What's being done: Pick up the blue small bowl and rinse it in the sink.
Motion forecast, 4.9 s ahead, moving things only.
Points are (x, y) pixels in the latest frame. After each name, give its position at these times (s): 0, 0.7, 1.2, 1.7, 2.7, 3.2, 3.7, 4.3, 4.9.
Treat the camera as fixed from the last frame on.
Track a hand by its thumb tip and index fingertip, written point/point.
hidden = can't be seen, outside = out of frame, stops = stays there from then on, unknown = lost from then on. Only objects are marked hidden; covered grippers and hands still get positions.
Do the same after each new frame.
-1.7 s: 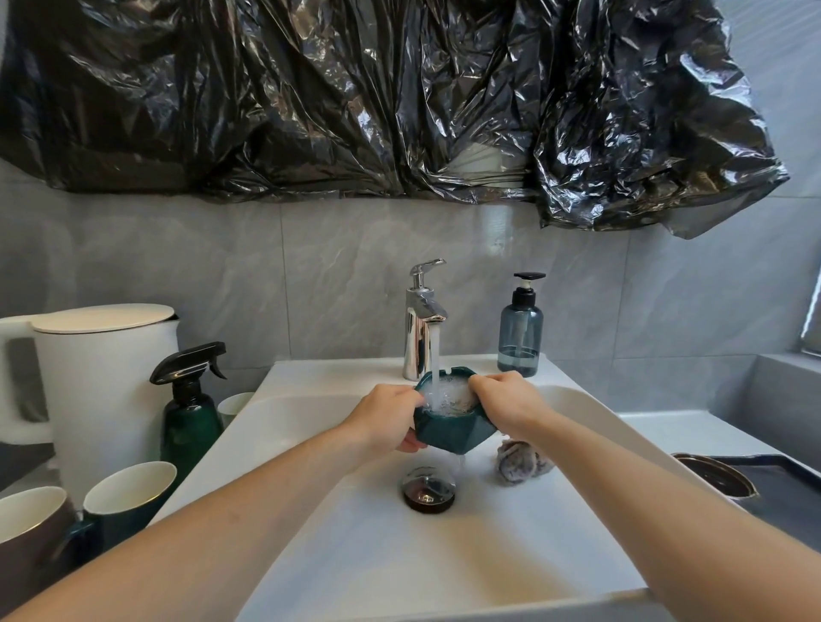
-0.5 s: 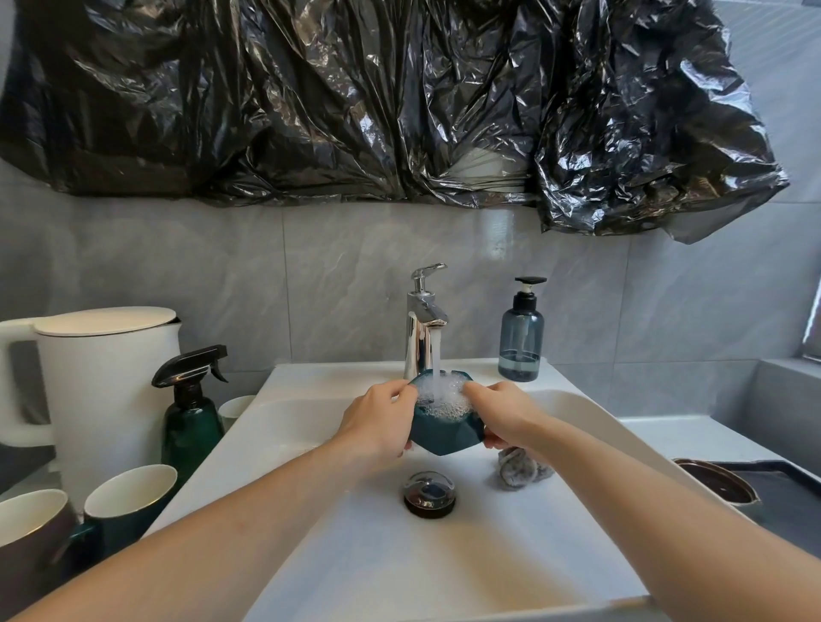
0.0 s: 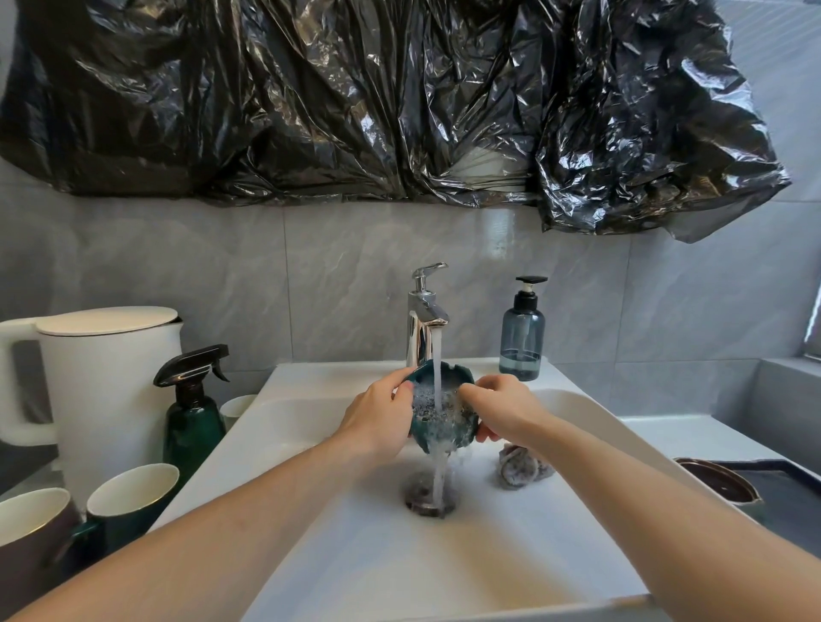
small blue-green faceted bowl: (443, 409) (444, 408) (445, 415) (442, 426) (423, 428) (436, 417) (444, 407) (433, 414) (433, 414)
left hand: (405, 377)/(426, 368) (411, 380)/(430, 360) (413, 375)/(434, 370) (402, 389)/(421, 411) (387, 385)/(395, 411) (392, 377)/(406, 415) (439, 390)/(421, 393) (434, 436)/(420, 384) (428, 431)/(415, 379)
right hand: (465, 390)/(467, 405) (465, 401)/(466, 397) (465, 400)/(465, 405) (459, 384)/(453, 400) (454, 397)/(439, 428) (463, 385)/(453, 419) (467, 379)/(464, 408) (461, 386)/(456, 415) (459, 387)/(453, 411)

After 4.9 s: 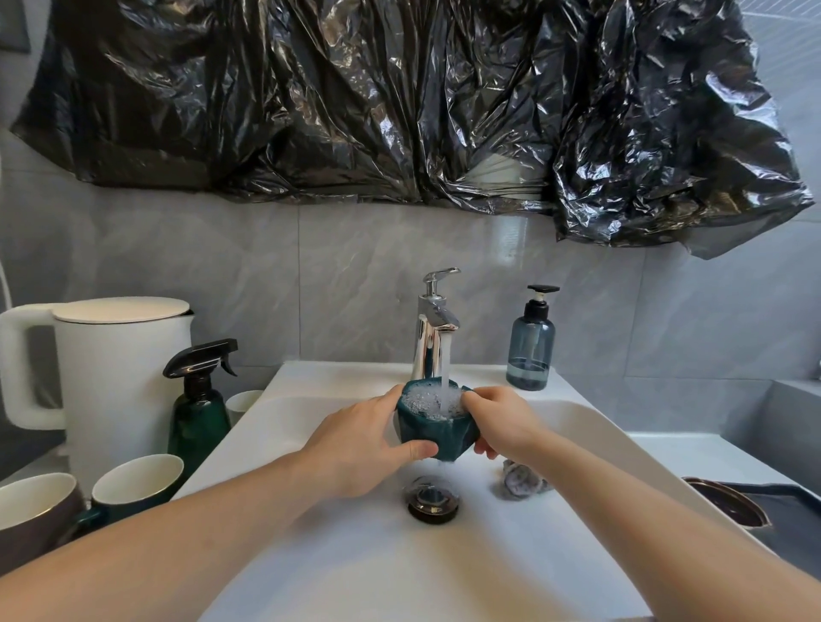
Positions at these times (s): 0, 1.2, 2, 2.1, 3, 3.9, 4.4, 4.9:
small blue-green faceted bowl: (439, 419) (440, 426) (426, 440) (426, 440) (439, 430) (439, 445) (439, 457) (427, 446)
left hand: (433, 436)/(422, 383) (434, 441)/(421, 406) (395, 403)/(400, 435) (398, 403)/(404, 434) (413, 404)/(417, 415) (416, 415)/(419, 419) (412, 415)/(412, 445) (389, 415)/(399, 450)
right hand: (466, 393)/(459, 417) (467, 393)/(468, 418) (457, 412)/(446, 435) (456, 408)/(447, 434) (458, 408)/(458, 431) (462, 427)/(458, 428) (455, 426)/(459, 456) (451, 418)/(438, 456)

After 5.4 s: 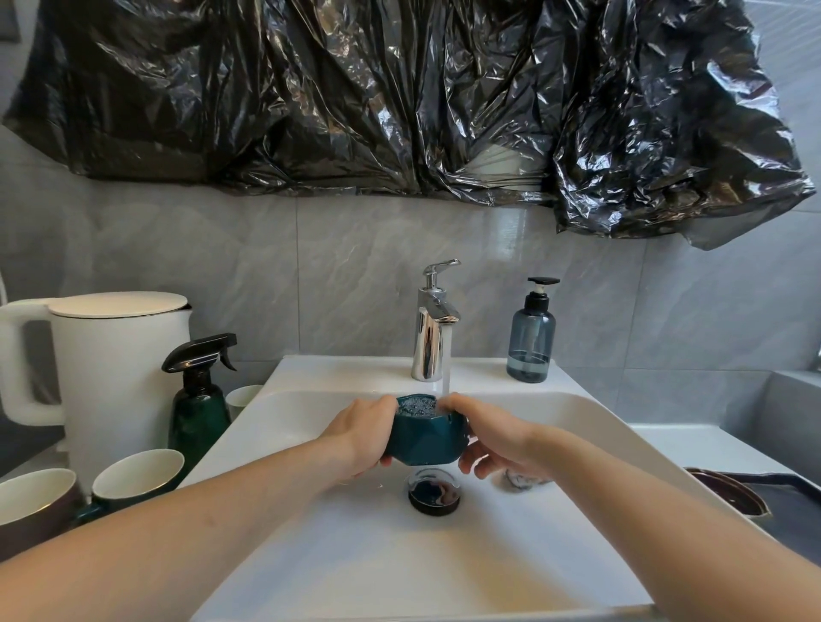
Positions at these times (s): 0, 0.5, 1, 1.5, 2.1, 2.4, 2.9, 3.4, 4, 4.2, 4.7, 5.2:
small blue-green faceted bowl: (425, 431) (424, 425) (422, 420) (450, 419) (444, 436) (431, 437) (430, 431) (430, 425) (425, 421) (430, 428) (442, 423) (433, 419)
left hand: (385, 399)/(395, 436) (388, 393)/(396, 423) (388, 386)/(389, 395) (428, 403)/(430, 417) (419, 405)/(413, 430) (408, 399)/(404, 429) (401, 404)/(403, 415) (412, 417)/(409, 408) (400, 421)/(404, 411) (405, 417)/(409, 418) (422, 403)/(432, 408) (402, 394)/(417, 402)
right hand: (443, 400)/(433, 434) (444, 402)/(431, 399) (445, 407)/(436, 428) (469, 385)/(471, 415) (470, 406)/(462, 447) (458, 421)/(443, 460) (450, 414)/(443, 431) (456, 422)/(446, 413) (446, 416)/(446, 408) (452, 412)/(450, 424) (476, 410)/(468, 429) (471, 376)/(458, 400)

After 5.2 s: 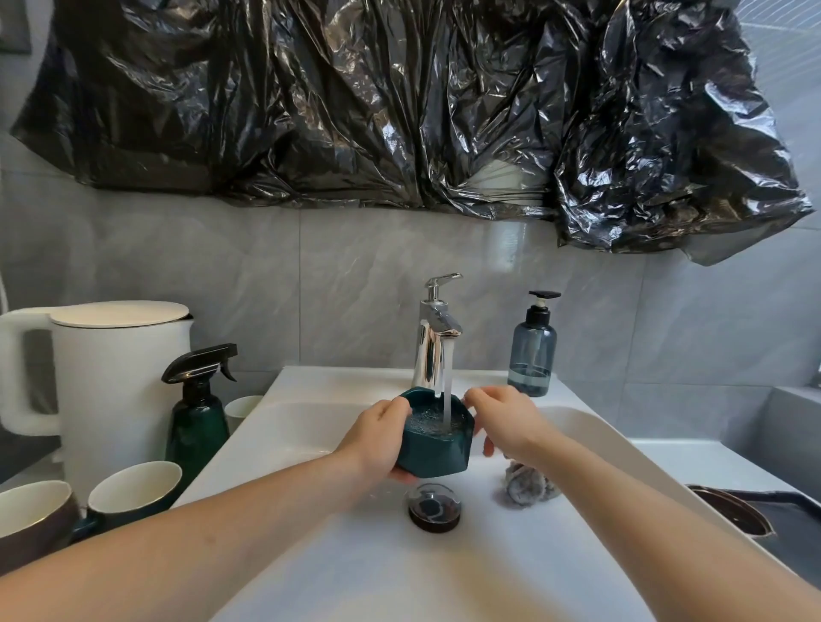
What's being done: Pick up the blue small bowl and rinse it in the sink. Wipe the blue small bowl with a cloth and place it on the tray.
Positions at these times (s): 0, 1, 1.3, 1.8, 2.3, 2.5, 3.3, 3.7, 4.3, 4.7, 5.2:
small blue-green faceted bowl: (434, 433) (443, 445) (444, 449) (445, 438) (437, 461) (437, 455) (442, 437) (444, 437) (440, 436) (409, 417) (419, 423)
gray cloth: (529, 483) (529, 483) (529, 483) (529, 483) (529, 483) (529, 483) (529, 483) (529, 483) (529, 483) (522, 492) (510, 449)
left hand: (403, 407)/(418, 416) (407, 408)/(428, 426) (397, 407)/(412, 437) (403, 401)/(417, 428) (400, 440)/(405, 459) (401, 438)/(410, 436) (415, 447)/(418, 412) (424, 455)/(419, 417) (440, 449)/(427, 410) (410, 418)/(390, 386) (435, 419)/(397, 402)
right hand: (472, 390)/(460, 414) (452, 294)/(446, 266) (472, 310)/(462, 285) (475, 408)/(458, 448) (470, 438)/(463, 460) (467, 438)/(456, 443) (479, 446)/(464, 415) (482, 441)/(466, 410) (446, 466)/(458, 393) (508, 481)/(513, 467) (527, 426)/(518, 449)

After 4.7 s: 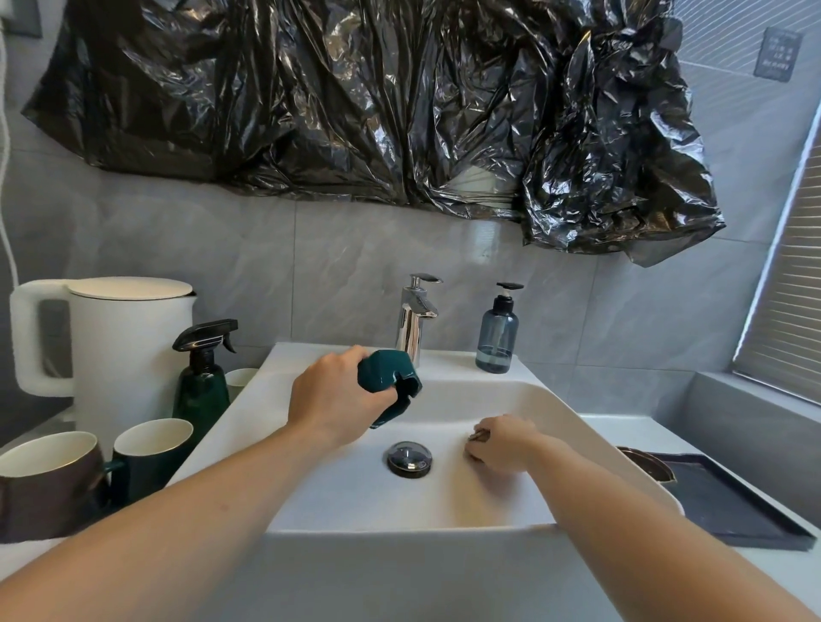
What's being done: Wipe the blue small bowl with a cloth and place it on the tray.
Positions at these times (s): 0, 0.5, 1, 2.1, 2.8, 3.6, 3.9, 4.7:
small blue-green faceted bowl: (391, 383) (400, 387) (399, 390) (375, 387) (380, 393) (383, 390) (386, 395) (362, 373)
gray cloth: (480, 439) (472, 401) (465, 399) (431, 391) (377, 397) (386, 409) (395, 397) (410, 360)
left hand: (392, 383)/(376, 358) (413, 384)/(382, 371) (416, 383)/(382, 375) (366, 346)/(346, 378) (370, 353)/(365, 392) (373, 350)/(363, 380) (388, 360)/(370, 384) (339, 336)/(344, 372)
right hand: (471, 440)/(476, 430) (488, 394)/(480, 411) (475, 390)/(476, 407) (436, 376)/(433, 375) (392, 398)/(382, 417) (401, 412)/(395, 431) (408, 405)/(408, 404) (431, 381)/(412, 369)

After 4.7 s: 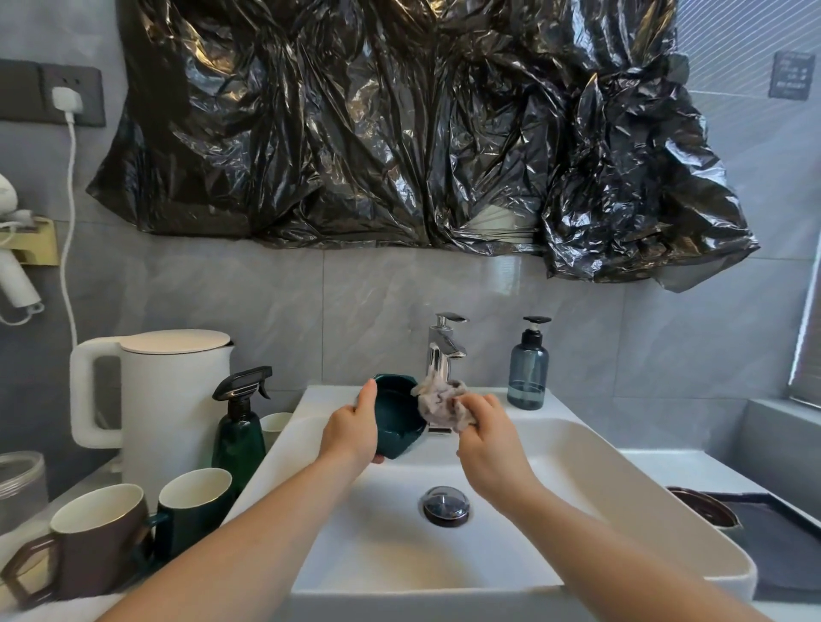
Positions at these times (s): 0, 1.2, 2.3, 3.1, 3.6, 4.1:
small blue-green faceted bowl: (394, 415) (405, 423) (431, 434) (436, 463) (437, 450) (442, 452)
gray cloth: (443, 404) (441, 412) (472, 397) (444, 413) (454, 401) (484, 413)
left hand: (370, 380)/(376, 415) (392, 421)/(400, 411) (403, 427)/(423, 398) (415, 443)/(417, 404) (407, 433)/(413, 397) (412, 429)/(403, 413)
right hand: (464, 423)/(444, 411) (432, 417)/(434, 388) (465, 404)/(453, 393) (446, 428)/(430, 413) (450, 413)/(435, 403) (466, 423)/(460, 414)

